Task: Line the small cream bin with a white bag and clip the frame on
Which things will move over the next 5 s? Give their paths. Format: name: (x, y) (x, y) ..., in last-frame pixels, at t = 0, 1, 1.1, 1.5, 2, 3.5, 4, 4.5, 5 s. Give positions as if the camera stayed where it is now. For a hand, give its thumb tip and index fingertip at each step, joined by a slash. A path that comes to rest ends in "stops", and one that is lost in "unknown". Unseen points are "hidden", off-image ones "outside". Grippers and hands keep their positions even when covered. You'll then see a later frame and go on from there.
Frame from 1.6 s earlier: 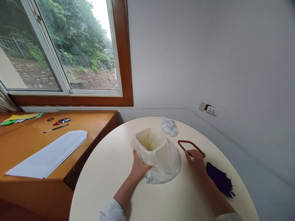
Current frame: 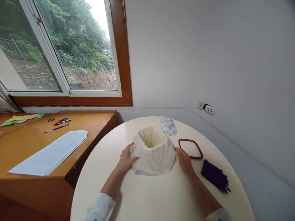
small cream bin: (153, 144) (153, 144) (153, 144) (153, 144) (153, 144) (153, 144) (153, 144) (156, 157) (159, 147)
white plastic bag with handles: (153, 153) (150, 150) (149, 150) (148, 141) (149, 141) (150, 171) (144, 165) (131, 150) (107, 124)
right hand: (178, 149)/(173, 148) (170, 136)/(166, 133) (171, 136)/(167, 131) (174, 132)/(173, 121) (187, 134)/(183, 127) (200, 182)/(201, 176) (145, 206)/(138, 206) (167, 153)/(162, 147) (164, 147)/(164, 146)

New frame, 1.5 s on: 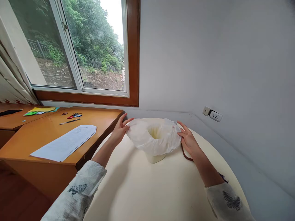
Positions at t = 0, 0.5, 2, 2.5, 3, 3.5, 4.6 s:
small cream bin: (156, 150) (156, 150) (156, 150) (156, 150) (162, 149) (164, 142) (163, 142)
white plastic bag with handles: (154, 137) (155, 137) (155, 163) (149, 157) (141, 141) (120, 119) (126, 148)
left hand: (132, 126)/(127, 114) (122, 129)/(123, 123) (117, 157)/(117, 160) (151, 184)/(155, 165) (138, 134)/(139, 131) (115, 121)/(114, 118) (128, 147)/(125, 134)
right hand: (178, 132)/(177, 122) (190, 136)/(187, 129) (199, 179)/(201, 174) (148, 193)/(142, 192) (170, 150)/(166, 144) (168, 144)/(168, 144) (168, 145)/(169, 142)

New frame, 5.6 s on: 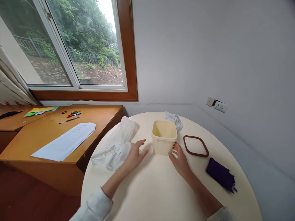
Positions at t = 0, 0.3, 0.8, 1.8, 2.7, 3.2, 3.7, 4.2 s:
small cream bin: (164, 138) (163, 137) (164, 138) (164, 139) (162, 139) (161, 139) (158, 138) (151, 135)
left hand: (148, 149)/(146, 140) (157, 156)/(152, 142) (157, 158)/(154, 144) (156, 158)/(153, 145) (154, 156)/(152, 147) (153, 155)/(150, 147) (152, 154)/(149, 143) (149, 152)/(141, 139)
right hand: (170, 152)/(174, 141) (170, 153)/(173, 142) (169, 153)/(173, 143) (169, 154)/(172, 143) (168, 155)/(171, 144) (168, 155)/(170, 144) (167, 156)/(167, 144) (161, 153)/(161, 140)

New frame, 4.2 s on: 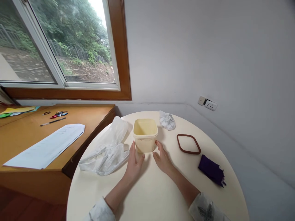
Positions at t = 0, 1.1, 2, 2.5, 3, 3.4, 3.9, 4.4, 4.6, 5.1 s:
left hand: (143, 153)/(135, 140) (142, 153)/(142, 150) (144, 153)/(144, 150) stops
right hand: (155, 153)/(156, 140) (163, 139)/(165, 130) (164, 138)/(165, 129) (164, 136)/(165, 127) (165, 134)/(165, 126) (164, 129)/(164, 121) (166, 122)/(166, 115) (166, 123)/(166, 115) (166, 124)/(165, 117) (167, 121)/(166, 116)

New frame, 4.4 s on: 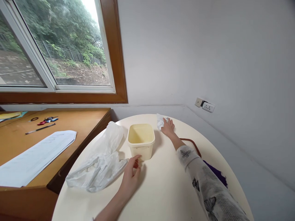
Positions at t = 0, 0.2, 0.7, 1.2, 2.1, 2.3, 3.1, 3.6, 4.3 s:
white plastic bag: (161, 122) (162, 122) (163, 127) (166, 140) (164, 172) (159, 180) (156, 183) (153, 184) (151, 177)
left hand: (140, 167)/(141, 157) (140, 167)/(141, 157) (140, 168)/(141, 157) (141, 168)/(142, 155) (148, 169)/(148, 161) (157, 181)/(155, 163) (154, 181)/(151, 176) (149, 181)/(150, 174) (144, 160)/(146, 164)
right hand: (164, 127)/(164, 119) (164, 128)/(163, 121) (165, 125)/(164, 120) (170, 132)/(167, 127) (166, 169)/(163, 158) (162, 179)/(156, 167) (165, 179)/(151, 162) (170, 168)/(164, 166) (179, 141)/(171, 136)

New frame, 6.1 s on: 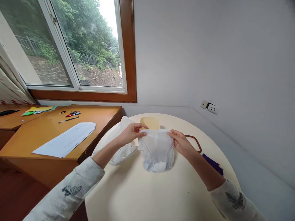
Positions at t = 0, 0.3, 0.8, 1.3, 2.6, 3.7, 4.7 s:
white plastic bag: (157, 150) (157, 141) (156, 159) (157, 161) (149, 114) (148, 119) (146, 121)
left hand: (148, 134)/(148, 130) (138, 126)/(138, 126) (125, 153)/(128, 152) (137, 173)/(140, 168) (146, 111)/(148, 112) (149, 118)/(148, 119) (142, 128)/(142, 127)
right hand: (169, 133)/(169, 135) (182, 129)/(183, 130) (184, 151)/(182, 149) (180, 168)/(170, 149) (159, 112)/(156, 112) (152, 118)/(151, 119) unknown

